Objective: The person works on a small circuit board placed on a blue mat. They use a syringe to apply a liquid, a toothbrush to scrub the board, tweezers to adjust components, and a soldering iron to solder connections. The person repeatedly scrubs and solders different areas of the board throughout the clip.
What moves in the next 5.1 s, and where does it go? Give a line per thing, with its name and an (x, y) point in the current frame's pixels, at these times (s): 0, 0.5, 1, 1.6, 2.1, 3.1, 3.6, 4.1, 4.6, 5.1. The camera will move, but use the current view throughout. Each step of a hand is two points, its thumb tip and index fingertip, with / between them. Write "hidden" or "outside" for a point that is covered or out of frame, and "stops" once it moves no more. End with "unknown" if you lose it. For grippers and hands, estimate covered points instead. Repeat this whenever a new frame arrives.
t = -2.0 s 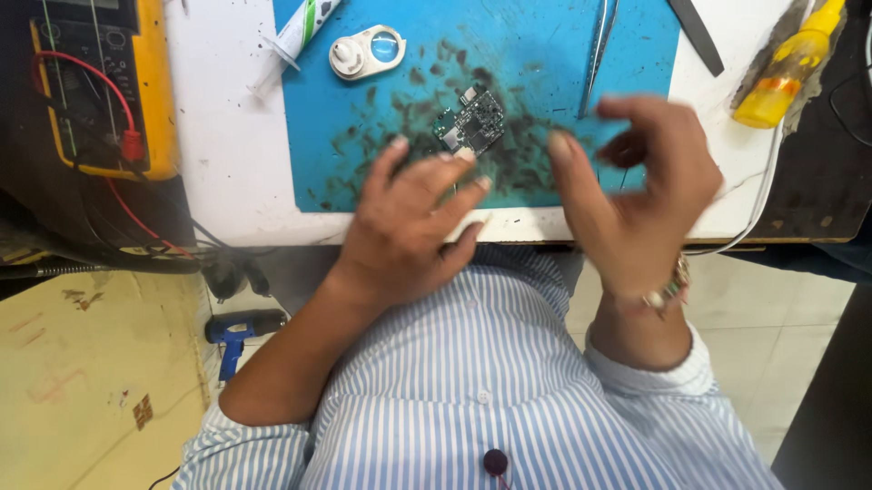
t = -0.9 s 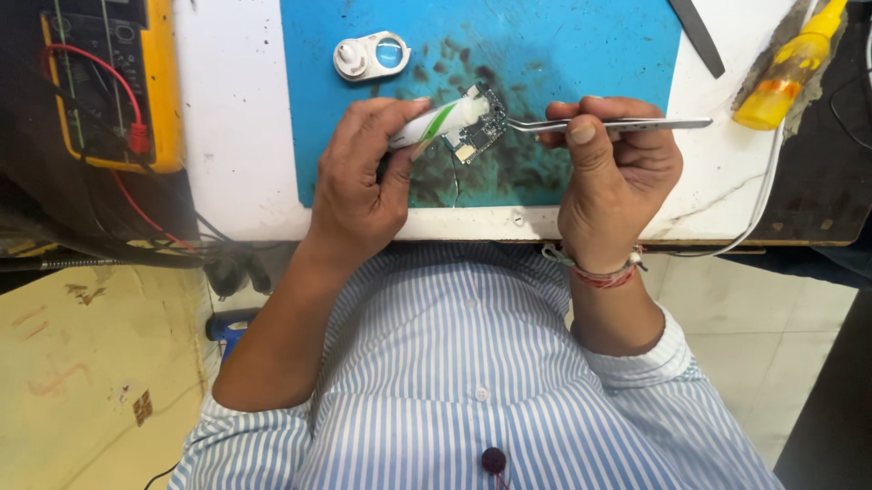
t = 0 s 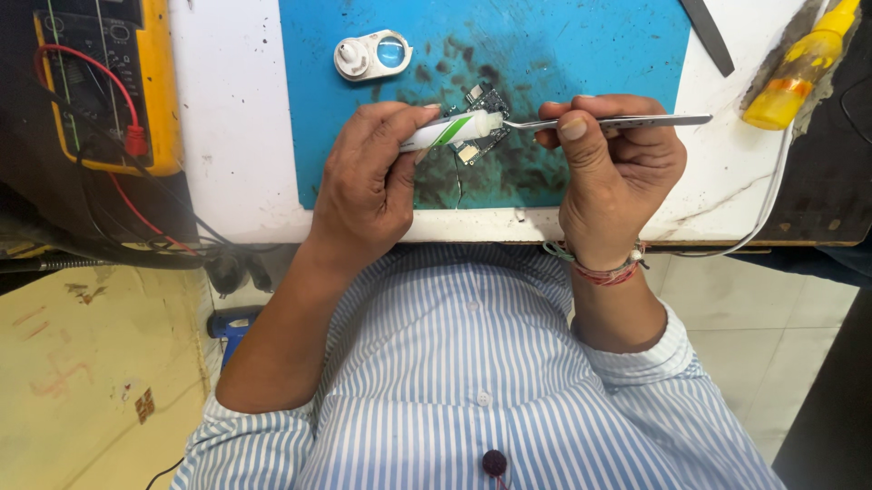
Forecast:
white and green syringe: (439, 132) (427, 108) outside stops
curved metal tweezers: (608, 122) (614, 123) (587, 168) (557, 170) (554, 168) (571, 61) stops
green soldering iron: hidden hidden hidden hidden hidden hidden hidden hidden (679, 64) (656, 140)
small circuit board: (478, 133) (478, 133) (478, 133) (476, 119) (473, 117) (466, 113) (478, 116) stops
left hand: (414, 149)/(432, 108) (399, 130)/(408, 83) (431, 136)/(417, 96) (473, 182)/(469, 147) (472, 179)/(467, 146) (465, 181)/(457, 142) (471, 185)/(464, 148) stops
right hand: (575, 117)/(583, 106) (601, 119)/(601, 101) (559, 167)/(578, 149) (527, 161)/(541, 155) (525, 158)/(536, 153) (579, 134)/(615, 94) outside outside (670, 67)/(680, 60) (662, 145)/(670, 135)

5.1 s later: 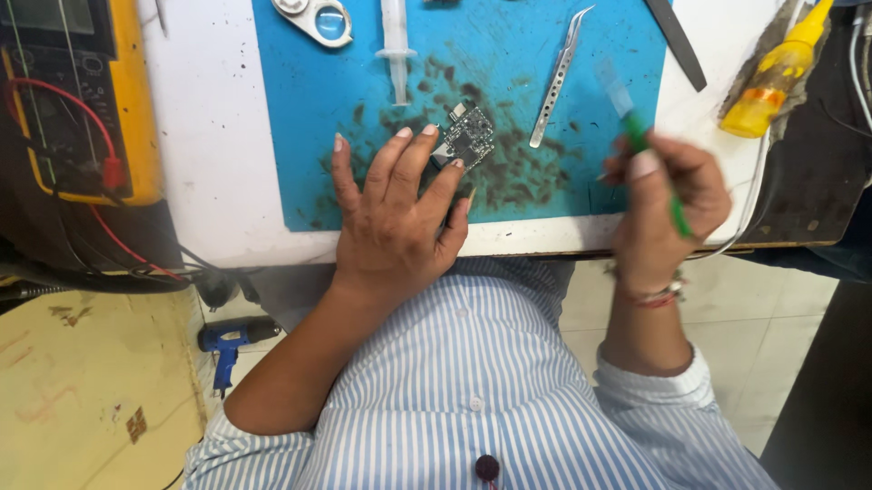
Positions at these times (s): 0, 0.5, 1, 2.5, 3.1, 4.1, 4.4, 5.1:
green soldering iron: (643, 152) (542, 235) (539, 235) (539, 236) (538, 236) (533, 234) stops
left hand: (463, 204)/(455, 169) (463, 202)/(458, 174) (457, 205)/(458, 173) (458, 206)/(458, 176) (458, 205)/(457, 174) (440, 199)/(448, 172) stops
right hand: (649, 158)/(656, 147) (528, 222)/(542, 219) (526, 222)/(539, 221) (526, 223)/(538, 222) (527, 223)/(540, 222) (520, 224)/(532, 219) stops

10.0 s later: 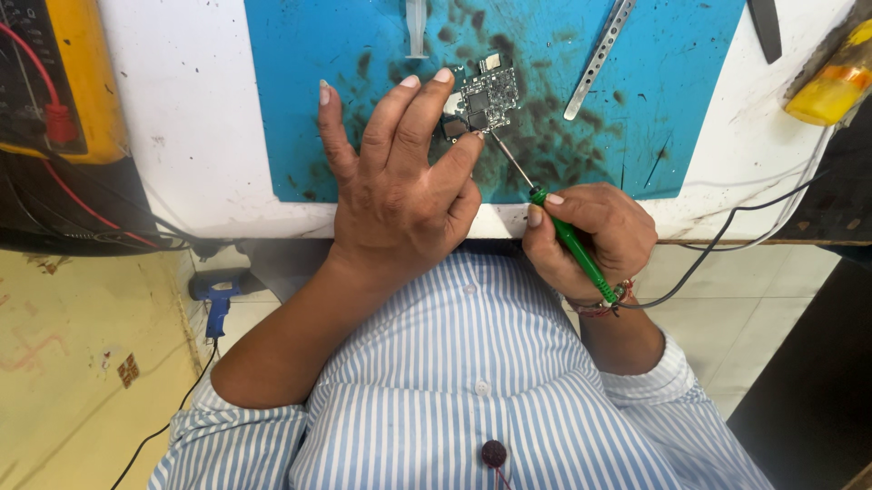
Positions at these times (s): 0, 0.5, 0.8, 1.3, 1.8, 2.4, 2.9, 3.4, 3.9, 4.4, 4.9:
green soldering iron: (553, 216) (554, 217) (553, 217) (554, 218) (551, 217) (552, 218) (553, 216) (552, 216) (555, 217) (554, 216) (574, 209)
right hand: (536, 200)/(555, 203) (538, 200)/(556, 203) (536, 200)/(555, 203) (535, 202)/(556, 205) (537, 202)/(554, 204) (537, 203)/(555, 206) (538, 200)/(556, 203) (537, 201)/(555, 204) (539, 201)/(557, 203) (541, 202)/(556, 203) (562, 202)/(572, 190)

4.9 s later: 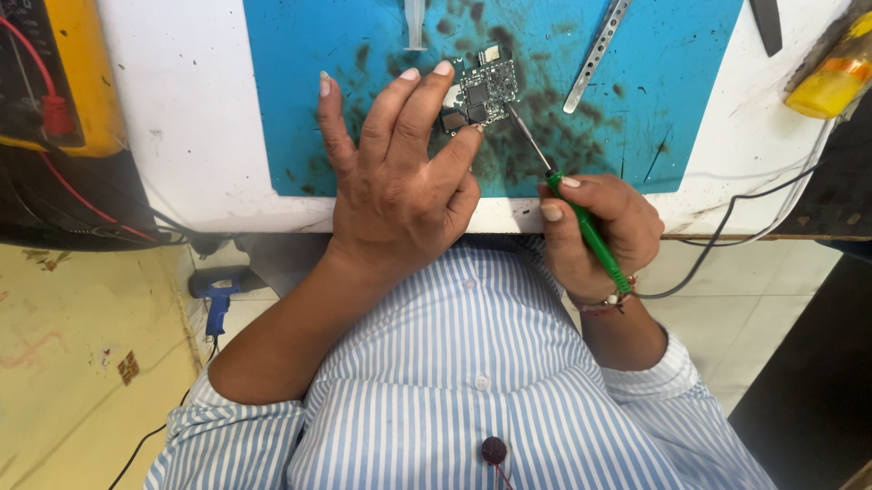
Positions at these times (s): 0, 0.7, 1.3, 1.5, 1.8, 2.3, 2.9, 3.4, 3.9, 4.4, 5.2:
green soldering iron: (571, 203) (552, 207) stops
right hand: (559, 196)/(569, 184) (537, 190)/(552, 194) stops

